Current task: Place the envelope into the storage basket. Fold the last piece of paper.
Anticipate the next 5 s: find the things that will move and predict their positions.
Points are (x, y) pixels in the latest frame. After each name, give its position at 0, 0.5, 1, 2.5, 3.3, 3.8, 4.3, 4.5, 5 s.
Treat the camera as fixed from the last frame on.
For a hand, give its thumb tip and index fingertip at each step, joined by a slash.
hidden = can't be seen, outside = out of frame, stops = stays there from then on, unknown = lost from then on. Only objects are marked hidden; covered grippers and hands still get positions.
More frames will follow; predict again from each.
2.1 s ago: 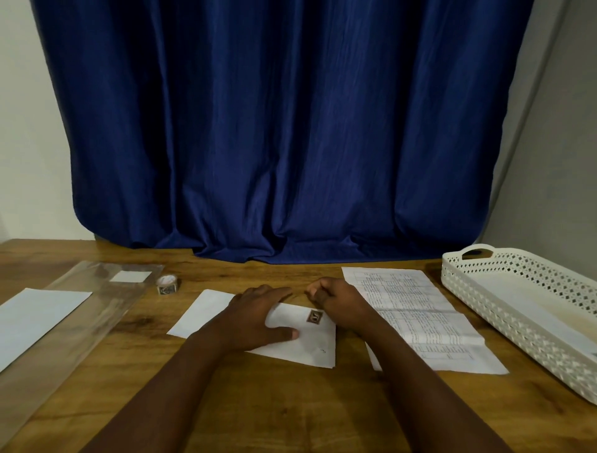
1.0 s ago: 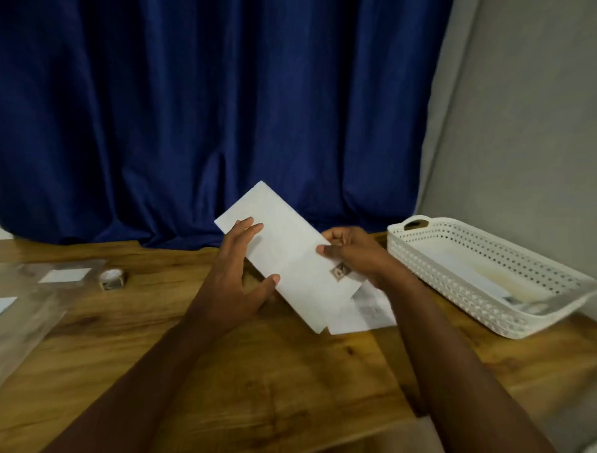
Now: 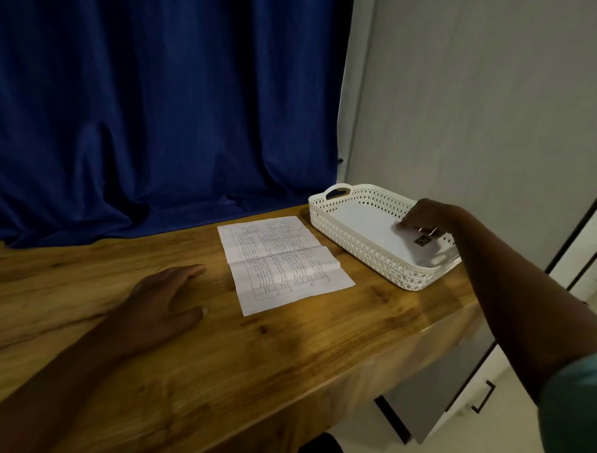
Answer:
white envelope with patterned sticker: (382, 230) (333, 219) stops
printed sheet of paper: (282, 261) (282, 261) (156, 290) (143, 279) (131, 340) (122, 281) (111, 242) (113, 244) (101, 240)
left hand: (204, 309)/(203, 265) (207, 306)/(193, 249) (117, 274)/(111, 248) (132, 278)/(110, 238) (144, 298)/(141, 279) (110, 243)/(77, 211) (121, 239)/(117, 220) (131, 242)/(125, 226) (133, 236)/(135, 223)
right hand: (398, 229)/(409, 230) (293, 214)/(296, 209) (145, 287)/(163, 274) (195, 222)/(203, 213) (161, 294)/(176, 280) (170, 249)/(176, 254) (155, 239)/(151, 225) (153, 244)/(144, 230) (144, 236)/(147, 222)

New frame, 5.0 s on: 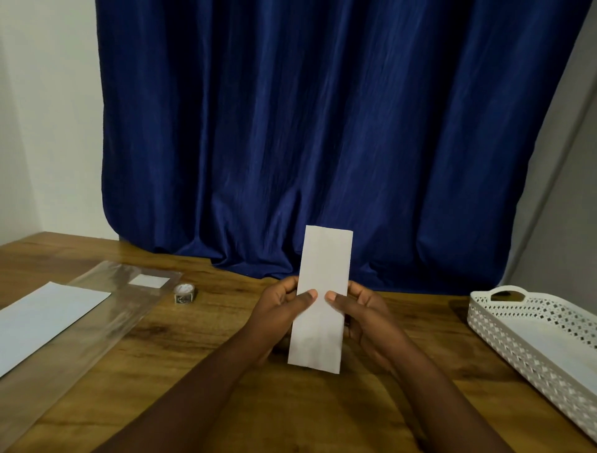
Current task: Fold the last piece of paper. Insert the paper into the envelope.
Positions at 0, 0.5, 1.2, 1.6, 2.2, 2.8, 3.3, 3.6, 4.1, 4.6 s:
printed sheet of paper: (322, 299) (307, 315) (305, 327) (313, 354) (331, 336) (328, 334) (323, 335) (324, 336) (325, 333) (310, 338)
white envelope with yellow flap strip: (35, 320) (35, 320) (35, 320) (35, 320) (35, 320) (35, 320) outside outside outside (290, 226)
left hand: (314, 291)/(317, 279) (310, 296)/(304, 281) (302, 282)/(297, 281) (298, 280)/(291, 282) (286, 306)/(287, 310) (264, 328)/(267, 331) (43, 353)/(3, 327) (31, 348)/(6, 331) (0, 251)/(3, 232) (259, 242)/(259, 235)
right hand: (326, 294)/(324, 280) (328, 310)/(332, 261) (310, 313)/(306, 327) (316, 304)/(311, 329) (330, 304)/(324, 308) (325, 322)/(324, 317) (321, 320)/(319, 314) (322, 319)/(318, 314) (315, 314)/(324, 293) (316, 318)/(308, 307)

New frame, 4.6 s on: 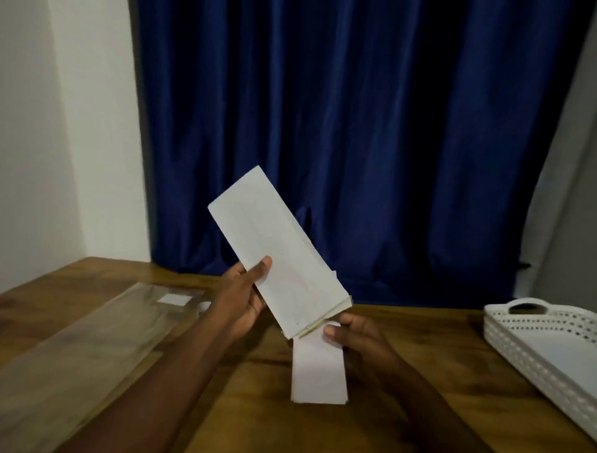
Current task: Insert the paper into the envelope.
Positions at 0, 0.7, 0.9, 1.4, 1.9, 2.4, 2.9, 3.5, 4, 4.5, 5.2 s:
printed sheet of paper: (318, 350) (344, 337) (344, 335) (354, 291) (364, 303) (347, 346) (358, 356) (336, 303) (321, 304) (339, 292) (349, 307)
white envelope with yellow flap strip: (278, 252) (283, 268) (279, 266) (281, 278) (262, 257) (276, 259) (296, 271) (283, 292) (276, 297) (289, 294) (237, 279)
left hand: (270, 261)/(271, 255) (284, 279)/(281, 270) (284, 278)/(280, 268) (303, 268)/(325, 292) (285, 268)/(283, 258) (300, 278)/(293, 261) (315, 290)/(308, 269) (313, 275)/(328, 290) (285, 269)/(282, 280) (313, 284)/(315, 297) (260, 256)/(257, 273)
right hand: (323, 331)/(316, 321) (343, 307)/(339, 311) (343, 306)/(338, 309) (354, 311)/(353, 307) (361, 289)/(362, 280) (343, 313)/(338, 317) (353, 311)/(359, 297) (329, 330)/(331, 313) (325, 340)/(322, 321) (339, 329)/(336, 306) (350, 306)/(349, 270)

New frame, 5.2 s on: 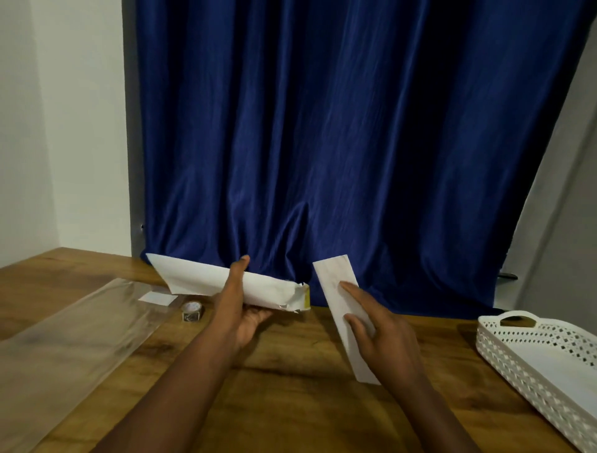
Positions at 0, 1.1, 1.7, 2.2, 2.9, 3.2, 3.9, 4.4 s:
printed sheet of paper: (347, 316) (353, 336) (324, 314) (329, 316) (328, 306) hidden hidden hidden
white envelope with yellow flap strip: (231, 282) (269, 300) (240, 286) (264, 295) (282, 298) (327, 287) (319, 393) (315, 402)
left hand: (254, 257)/(248, 274) (303, 280)/(269, 292) (265, 263)/(258, 278) (284, 266)/(291, 287) (278, 267)/(308, 291) (286, 264)/(312, 296) (302, 319)/(303, 313) (306, 329)/(308, 319)
right hand: (347, 314)/(350, 277) (334, 341)/(349, 328) (338, 327)/(343, 327) (326, 325)/(327, 317) (317, 338)/(350, 291) (361, 297)/(362, 296) (326, 330)/(321, 329) (338, 335)/(331, 324)

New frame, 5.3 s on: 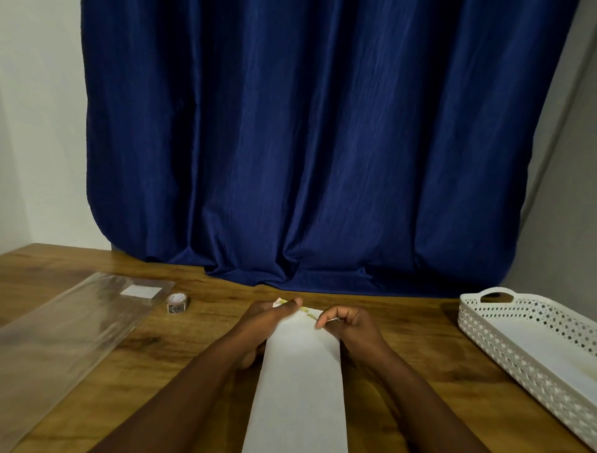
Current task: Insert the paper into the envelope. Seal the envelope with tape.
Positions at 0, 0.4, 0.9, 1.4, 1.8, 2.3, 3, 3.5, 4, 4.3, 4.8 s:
white envelope with yellow flap strip: (298, 383) (301, 383) (307, 387) (295, 406) (311, 345) (306, 295) (285, 331) (287, 335) (294, 344) stops
small roll of patterned tape: (176, 303) (176, 303) (176, 303) (176, 303) (176, 303) (176, 303) (176, 303) (176, 303) (176, 303) (176, 303) (217, 305)
left hand: (303, 299)/(298, 314) (301, 315)/(296, 311) (310, 319)/(311, 315) (322, 339)/(323, 335) (285, 352)/(291, 330) (255, 292)/(255, 284) (298, 331)/(284, 316) (304, 342)/(287, 305) (308, 347)/(291, 317) (248, 287)/(242, 277) (192, 309)/(199, 297)
right hand: (323, 323)/(316, 327) (329, 332)/(316, 325) (315, 320)/(318, 325) (322, 349)/(325, 353) (365, 298)/(365, 304) (364, 290)/(362, 298) (341, 323)/(347, 326) (346, 323)/(350, 326) (351, 336)/(357, 333) (349, 323)/(356, 313) (358, 311)/(359, 308)

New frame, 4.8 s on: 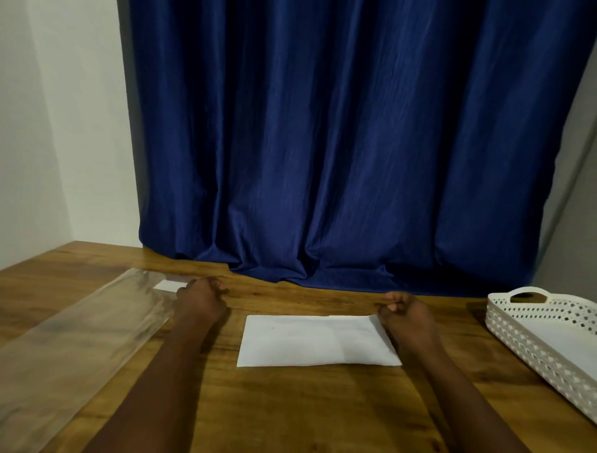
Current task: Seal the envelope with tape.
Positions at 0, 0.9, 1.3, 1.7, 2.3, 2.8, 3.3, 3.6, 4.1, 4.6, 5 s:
white envelope with yellow flap strip: (317, 340) (317, 340) (317, 340) (317, 340) (317, 340) (286, 353) (292, 356) (279, 358) (270, 361) (260, 363) (257, 363)
small roll of patterned tape: (244, 300) (329, 305) (328, 302) (233, 281) (228, 290) (224, 298) stops
small piece of patterned tape: hidden hidden (339, 306) (369, 290) (370, 306) (358, 315) (358, 327) (363, 325) (373, 319) (375, 320) (357, 332)
left hand: (219, 304)/(226, 292) (341, 316)/(332, 296) (329, 318)/(329, 292) (239, 285)/(236, 273) (269, 300)/(263, 276) (346, 357)/(339, 333) (355, 357)/(347, 328) (356, 354)/(353, 321) (344, 348)/(357, 338) (336, 336)/(342, 336) (339, 341)/(346, 333)
right hand: (381, 308)/(383, 305) (344, 307)/(340, 301) (349, 304)/(346, 303) (370, 290)/(366, 289) (370, 303)/(370, 309) (360, 314)/(361, 314) (359, 321)/(358, 322) (365, 319)/(359, 322) (370, 314)/(366, 318) (368, 319)/(367, 326) (347, 332)/(337, 336)

